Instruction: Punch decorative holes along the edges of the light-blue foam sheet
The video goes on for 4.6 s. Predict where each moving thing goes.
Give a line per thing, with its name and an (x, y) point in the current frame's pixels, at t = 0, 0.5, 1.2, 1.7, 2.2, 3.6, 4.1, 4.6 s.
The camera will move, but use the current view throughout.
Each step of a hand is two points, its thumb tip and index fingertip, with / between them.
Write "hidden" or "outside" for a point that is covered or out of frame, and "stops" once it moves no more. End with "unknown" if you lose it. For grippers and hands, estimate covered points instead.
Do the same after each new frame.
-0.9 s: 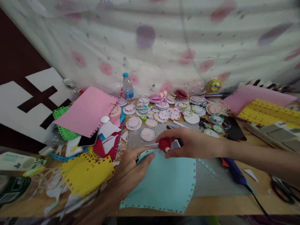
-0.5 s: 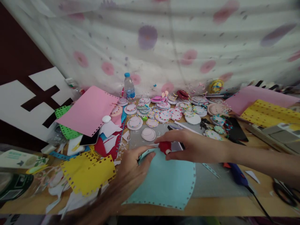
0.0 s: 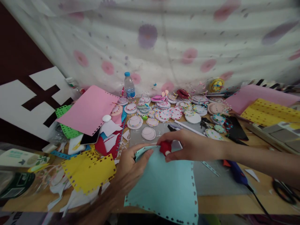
light-blue foam sheet: (164, 185) (163, 189) (165, 195) (165, 195) (168, 197) (131, 164) stops
small red craft punch: (165, 148) (165, 151) (161, 155) (161, 157) (161, 158) (166, 152) stops
black smartphone with white edge: (90, 137) (90, 137) (90, 137) (90, 137) (90, 137) hidden (90, 139) (54, 144)
left hand: (151, 150)/(154, 146) (153, 153)/(156, 148) (164, 169)/(163, 153) (170, 178)/(168, 159) (167, 170)/(170, 159) (96, 135)/(96, 135) (99, 131)/(85, 124) (78, 132)/(75, 134)
right hand: (166, 161)/(158, 151) (166, 165)/(165, 157) (162, 166)/(164, 163) unknown

